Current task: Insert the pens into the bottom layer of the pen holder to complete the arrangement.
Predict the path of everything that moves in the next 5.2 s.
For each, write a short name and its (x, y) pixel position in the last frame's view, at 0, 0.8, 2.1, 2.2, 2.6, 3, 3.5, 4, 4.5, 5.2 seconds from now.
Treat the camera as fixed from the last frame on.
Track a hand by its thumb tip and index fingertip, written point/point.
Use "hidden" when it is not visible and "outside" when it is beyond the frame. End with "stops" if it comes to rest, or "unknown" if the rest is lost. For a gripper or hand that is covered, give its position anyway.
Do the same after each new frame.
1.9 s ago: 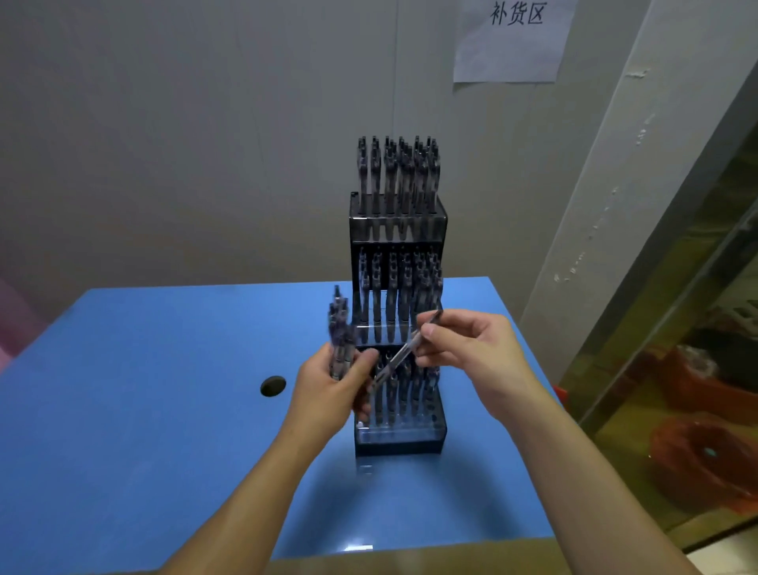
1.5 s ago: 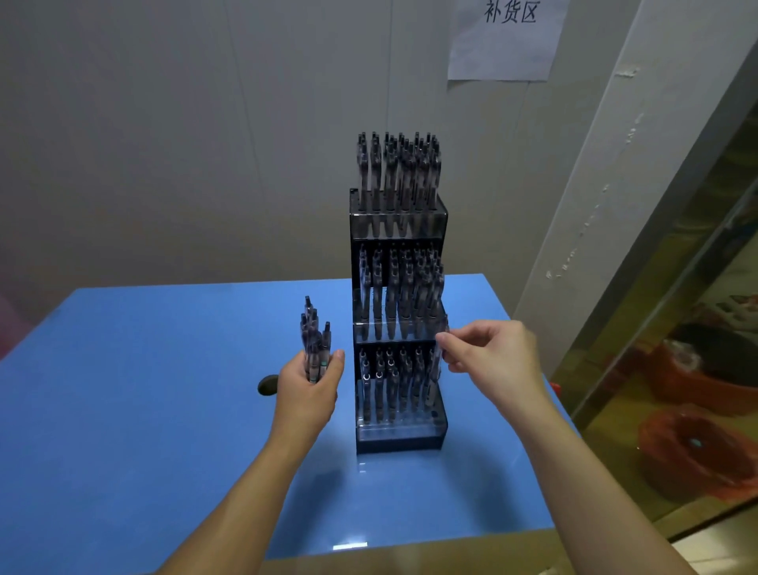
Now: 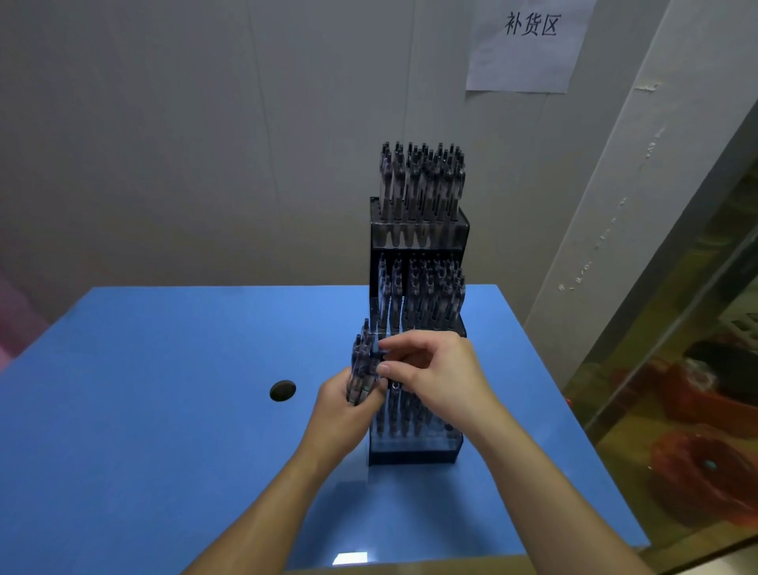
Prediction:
bunch of black gel pens: (364, 365) (351, 362) (344, 366) (345, 368) (347, 369) (357, 367) (378, 367) (362, 366) (369, 367) (374, 366)
black gel pen: (374, 362) (367, 373) (459, 383) (454, 386) (442, 403) hidden hidden hidden hidden hidden
black gel pen: hidden hidden hidden hidden hidden hidden (396, 366) (466, 352) (457, 386) hidden
left hand: (383, 378)/(370, 397) (385, 382)/(368, 389) (367, 373)/(356, 395) (367, 375)/(356, 397) (369, 380)/(357, 399) (379, 378)/(366, 397) (403, 378)/(398, 392) (387, 378)/(369, 397) (391, 378)/(375, 397) (396, 377)/(381, 395)
right hand: (378, 369)/(377, 349) (379, 370)/(374, 364) (468, 365)/(475, 369) (461, 366)/(468, 372) (443, 393)/(462, 412) (437, 385)/(457, 397) (404, 362)/(409, 360) (477, 323)/(493, 335) (461, 357)/(473, 373) (434, 373)/(461, 389)

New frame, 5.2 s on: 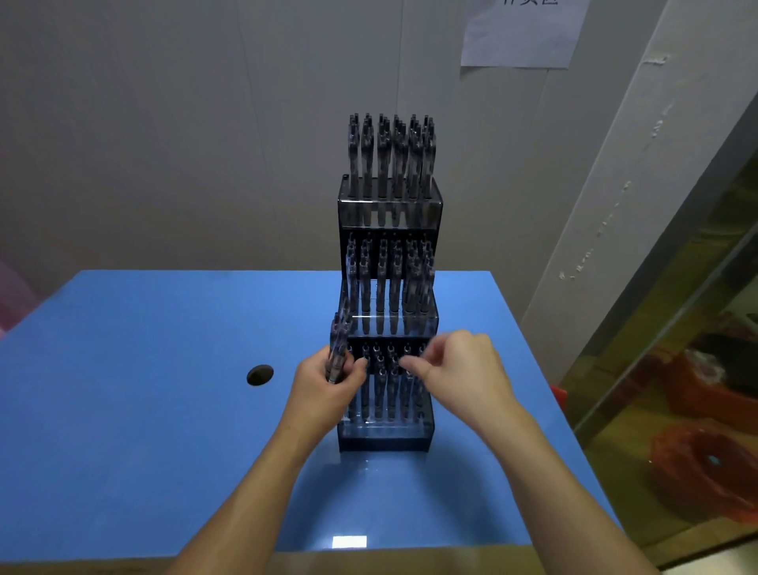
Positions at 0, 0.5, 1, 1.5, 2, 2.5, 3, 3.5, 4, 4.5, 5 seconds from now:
bunch of black gel pens: (339, 350) (345, 347) (294, 350) (294, 354) (294, 354) (298, 360) (291, 367) (281, 366) (328, 366) (305, 389) (301, 399)
black gel pen: hidden (356, 348) (378, 346) (356, 390) (341, 396) hidden hidden hidden hidden hidden hidden
black gel pen: hidden hidden hidden hidden hidden hidden (294, 359) (316, 343) (403, 320) (400, 381) (363, 398)
left hand: (362, 362)/(344, 380) (361, 359)/(354, 371) (312, 355)/(296, 384) (313, 357)/(297, 385) (309, 361)/(288, 389) (315, 366)/(282, 391) (304, 369)/(306, 385) (303, 372)/(265, 391) (353, 364)/(328, 390) (324, 380)/(310, 415) (323, 392)/(305, 428)
right hand: (400, 358)/(427, 375) (366, 323)/(371, 343) (398, 318)/(406, 327) (365, 360)/(377, 373) (348, 372)/(359, 385) (314, 354)/(336, 350) (293, 341)/(294, 351) (341, 321)/(338, 336) (425, 302)/(420, 313) (410, 354)/(419, 368) (373, 372)/(385, 391)

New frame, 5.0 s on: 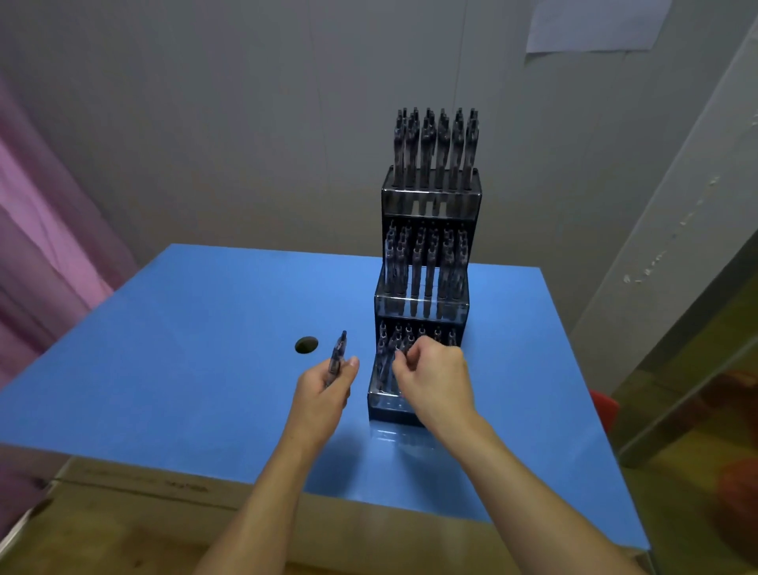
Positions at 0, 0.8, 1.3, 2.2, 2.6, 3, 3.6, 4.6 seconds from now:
bunch of black gel pens: (335, 364) (367, 377) hidden hidden hidden hidden hidden hidden
black gel pen: hidden (375, 368) (400, 349) (424, 360) (405, 378) hidden hidden hidden
black gel pen: hidden hidden (354, 383) (323, 373) (320, 373) (315, 371) (309, 369) (402, 335)
left hand: (355, 361)/(336, 388) (378, 371)/(387, 387) (369, 372)/(358, 393) (345, 363)/(324, 389) (341, 363)/(320, 390) (337, 359)/(322, 385) (332, 357)/(316, 382) (360, 365)/(340, 378)
right hand: (401, 348)/(411, 367) (374, 344)/(377, 367) (427, 335)/(418, 342) (440, 339)/(438, 343) (413, 363)/(419, 385) (388, 331)/(407, 318) (378, 331)/(385, 337) (420, 320)/(432, 328)

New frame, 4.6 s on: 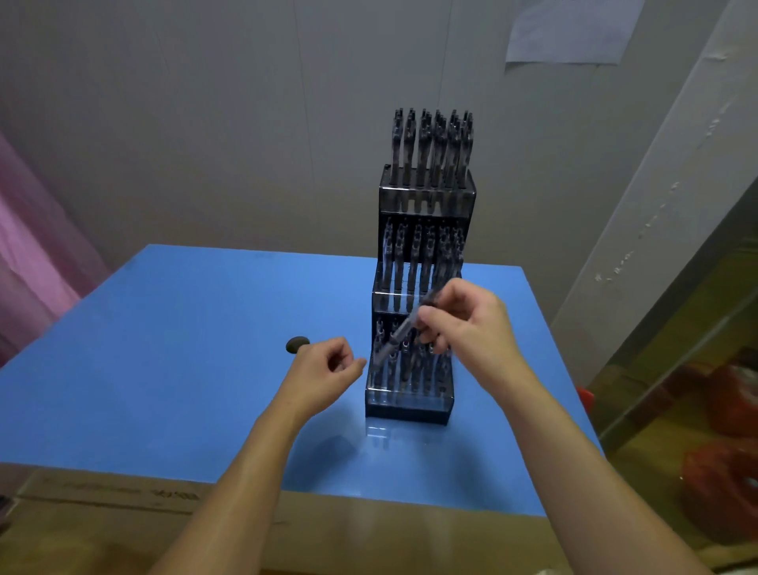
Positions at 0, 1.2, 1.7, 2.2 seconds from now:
black gel pen: (406, 328) (426, 359) (428, 367) (420, 377)
left hand: (360, 361)/(340, 374) (347, 326)/(338, 337) stops
right hand: (422, 313)/(435, 320) (433, 342)/(444, 354) (438, 342)/(448, 353) (423, 363)/(432, 371)

